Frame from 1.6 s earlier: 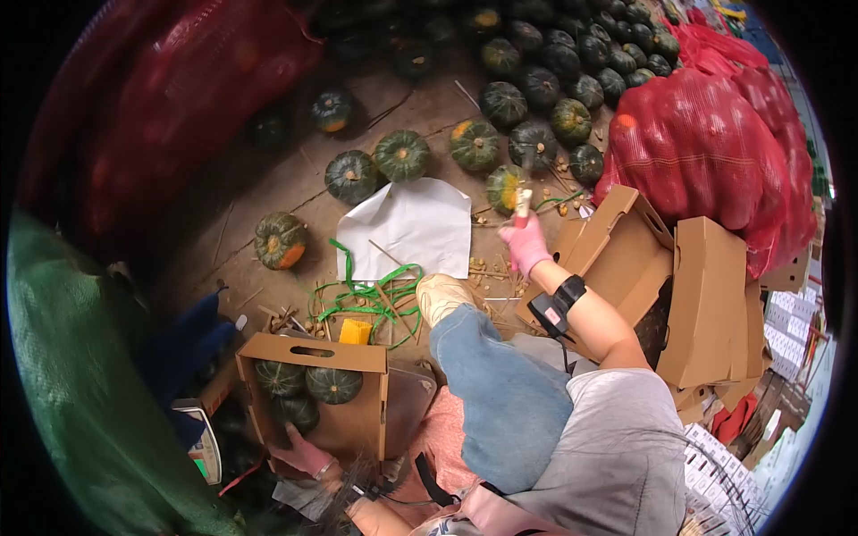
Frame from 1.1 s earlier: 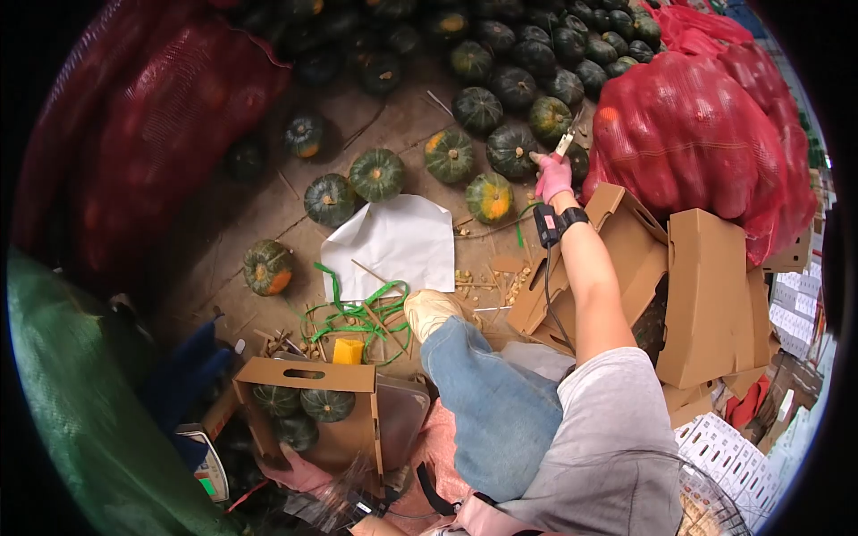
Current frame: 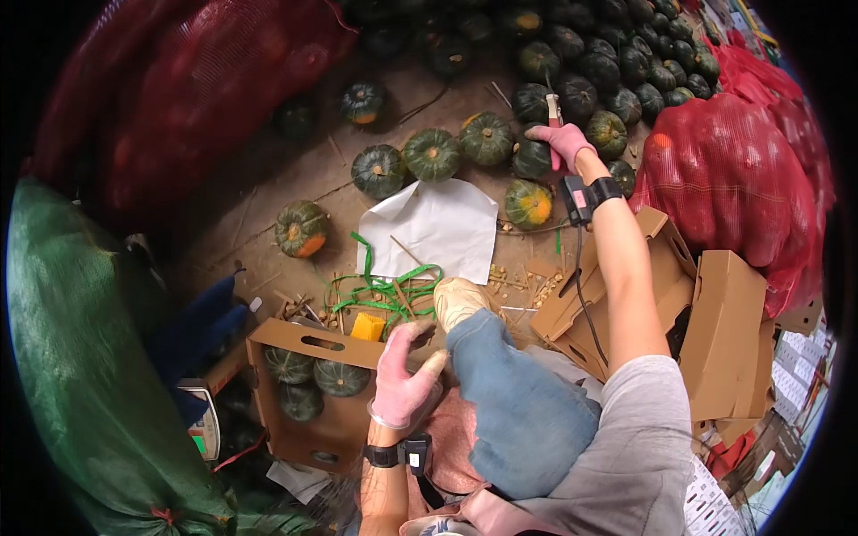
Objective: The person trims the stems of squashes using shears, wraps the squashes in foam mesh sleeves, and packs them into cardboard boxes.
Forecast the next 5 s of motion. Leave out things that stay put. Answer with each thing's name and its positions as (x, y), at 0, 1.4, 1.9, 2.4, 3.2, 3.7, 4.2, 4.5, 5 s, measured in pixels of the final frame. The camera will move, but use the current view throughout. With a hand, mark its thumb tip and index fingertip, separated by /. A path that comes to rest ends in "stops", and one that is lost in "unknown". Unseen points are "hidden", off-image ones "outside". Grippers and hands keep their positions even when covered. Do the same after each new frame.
red-handled pruning shears: (554, 113) (438, 299) (416, 246) (420, 246) (463, 192) (463, 218) stops
green squash with a yellow-orange patch: (532, 158) (368, 351) (395, 328) (389, 326) (406, 314) (763, 456) hidden hidden hidden
left hand: (445, 357)/(431, 327) (314, 349)/(349, 304) (312, 337)/(348, 317) (314, 338)/(348, 318) (381, 318)/(383, 296) (503, 488)/(509, 458) (432, 514)/(448, 499) (452, 500)/(468, 484) (398, 502)/(408, 488)
right hand: (530, 131)/(544, 149) (464, 290)/(448, 270) (407, 314)/(399, 292) (411, 294)/(412, 295) (452, 216)/(482, 168) unknown

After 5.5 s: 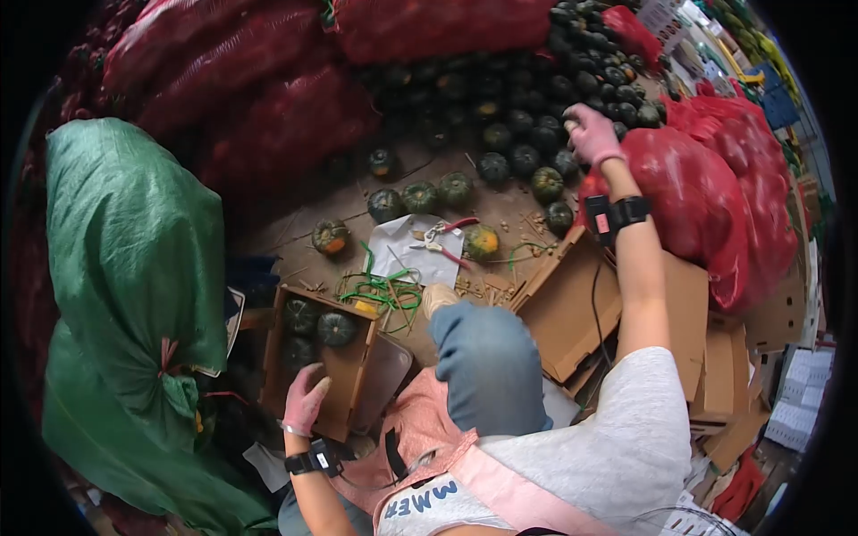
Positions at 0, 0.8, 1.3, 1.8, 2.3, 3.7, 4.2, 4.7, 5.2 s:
red-handled pruning shears: (436, 240) (436, 240) (436, 240) (436, 240) (436, 240) (419, 259) (483, 237) (552, 152) (544, 140)
light green squash: (456, 189) (458, 183) (459, 205) (449, 211) (394, 276) (377, 276) (301, 365) (338, 368) (338, 368)
dark green squash with a small orange spot: (524, 159) (524, 159) (524, 159) (524, 159) (524, 159) (524, 159) (524, 159) (524, 159) (508, 168)
left hand: (327, 382)/(322, 366) (399, 281)/(398, 267) (407, 177)/(393, 165) (420, 258)/(417, 242) (365, 264)/(393, 259) (357, 273)/(360, 257) (306, 361)/(293, 346) (330, 339)/(316, 330) (469, 232)/(463, 212)
right hand: (568, 126)/(565, 119) (477, 171)/(452, 169) (451, 190)/(464, 184) (444, 216)/(452, 194) (450, 250)/(461, 222) (441, 268)/(442, 252) (483, 257)/(488, 247) (534, 163)/(543, 167) (536, 158)/(541, 157)

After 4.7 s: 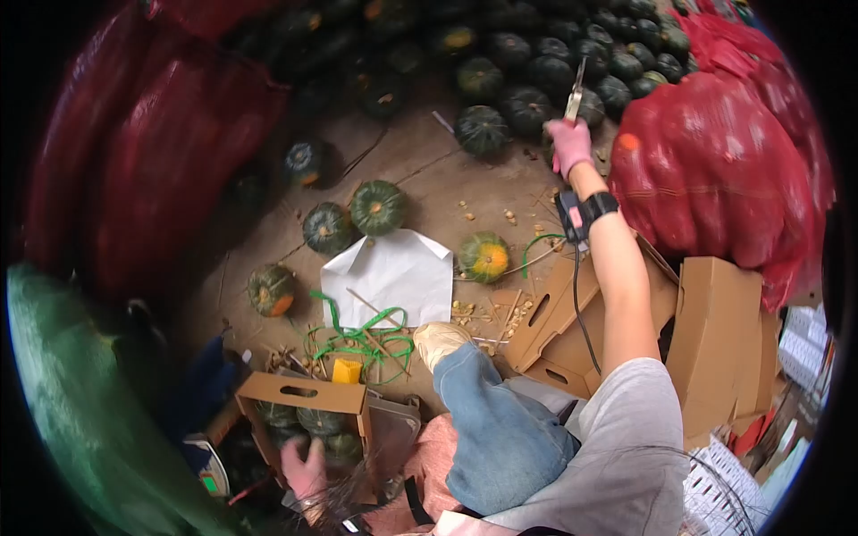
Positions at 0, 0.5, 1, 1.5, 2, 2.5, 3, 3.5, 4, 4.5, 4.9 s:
red-handled pruning shears: (574, 102) (545, 74) (498, 132) (410, 344) (390, 360) (404, 301) (432, 95) (297, 434) (413, 280) (398, 120) (397, 142)
dark green squash with a small orange spot: (526, 110) (506, 133) (481, 162) (356, 374) (345, 387) (299, 437) (288, 485) (322, 434) (313, 473) (299, 469) (298, 466)
dark green squash with pale stripes: (481, 131) (481, 131) (481, 131) (481, 131) (481, 131) (481, 131) (481, 131) (481, 131) (481, 131) (481, 131) (426, 169)
large green woven sack tied with red string: (87, 415) (87, 415) (87, 415) (87, 415) (87, 415) (87, 415) (87, 415) (87, 415) (87, 415) (87, 415) (195, 515)
left hand: (319, 445)/(300, 434) (490, 449)/(473, 405) (357, 383)/(340, 339) (298, 367)/(329, 330) (295, 382)/(328, 347) (260, 462)/(271, 412) (269, 511)/(267, 476) (287, 454)/(302, 417) (290, 499)/(282, 462) (312, 477)/(279, 489) (229, 493)/(210, 485)
right hand: (548, 121)/(558, 123) (536, 99)/(542, 97) (486, 167)/(511, 141) (451, 349)/(429, 303) (436, 349)/(414, 322) (416, 324)/(423, 300) (436, 124)/(447, 102) (328, 449)/(296, 415) (448, 274)/(434, 257) (414, 147)/(423, 119) (414, 169)/(426, 125)

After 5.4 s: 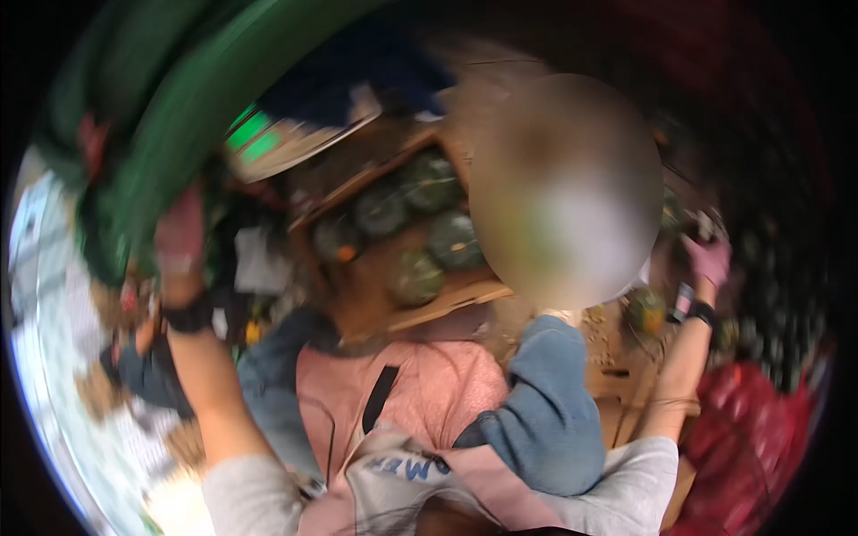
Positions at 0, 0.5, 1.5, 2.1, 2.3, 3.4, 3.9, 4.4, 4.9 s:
red-handled pruning shears: (705, 225) (701, 249) (664, 302) (670, 309) (637, 287) (704, 279) (761, 285) (780, 281) (770, 292)
dark green squash with pale stripes: (690, 240) (687, 244) (443, 271) (443, 271) (443, 271) (670, 270) (684, 279) stops
large green woven sack tied with red string: (168, 100) (297, 34) (297, 34) (137, 105) (181, 106) outside stops
left hand: (201, 162)/(190, 138) (467, 291)/(487, 258) (403, 219)/(365, 179) (186, 135)/(173, 118) (311, 170)/(268, 155) (622, 313)/(650, 283) (575, 280)/(595, 252) (598, 251)/(611, 225) (606, 232)/(617, 205)
right hand: (685, 237)/(708, 232) (676, 252)/(694, 258) (625, 344)/(632, 287) (635, 346)/(643, 296) (611, 306)/(630, 290) (677, 272)/(689, 280) (753, 297)/(762, 301) (770, 259)/(759, 263) (765, 257)/(757, 281)

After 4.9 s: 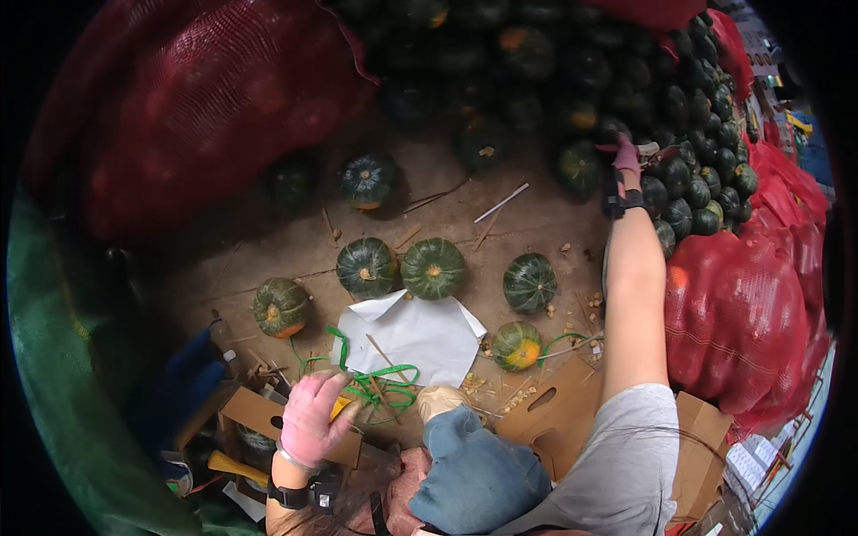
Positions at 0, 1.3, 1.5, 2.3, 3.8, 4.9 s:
red-handled pruning shears: (649, 151) (462, 421) (461, 391) hidden (442, 420) (442, 420)
dark green squash: (610, 134) (306, 506) (311, 491) (307, 517) stops
yellow foam mesh sleeve: (237, 468) (237, 468) (237, 468) (223, 459) (341, 526) (378, 527)
left hand: (357, 408)/(347, 377) (295, 510)/(291, 497) (307, 502)/(293, 495) outside outside outside
right hand: (611, 132)/(626, 157) (469, 400)/(481, 400) (465, 379)/(486, 375) outside/(250, 533) outside outside

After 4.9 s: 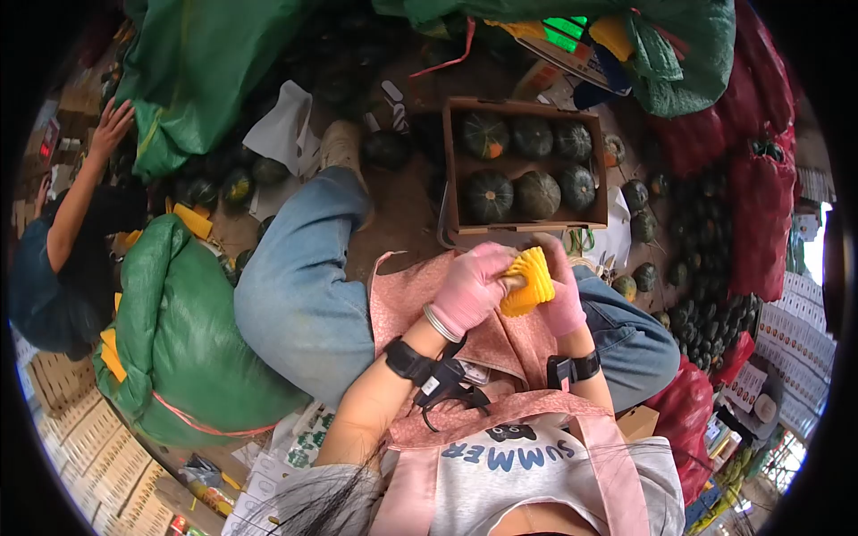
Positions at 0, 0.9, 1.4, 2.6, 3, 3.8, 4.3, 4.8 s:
dark green squash: (487, 196) (487, 196) (540, 198) (552, 193) (550, 192) (491, 195) (484, 191) (484, 191)
yellow foam mesh sleeve: (527, 281) (482, 211) (523, 202) (545, 194) (550, 191) (494, 203) (484, 191) (484, 191)
left hand: (520, 281)/(523, 258) (487, 176)/(481, 166) (520, 170)/(515, 159) (545, 215)/(552, 164) (543, 222)/(551, 154) (483, 213)/(477, 171) (196, 254)/(190, 233) (215, 210)/(200, 210)
right hand: (530, 269)/(530, 242) (514, 195)/(504, 194) (567, 188)/(568, 183) (573, 218)/(578, 188) (569, 216)/(577, 182) (505, 204)/(507, 172) (522, 204)/(514, 175) (542, 215)/(537, 192)

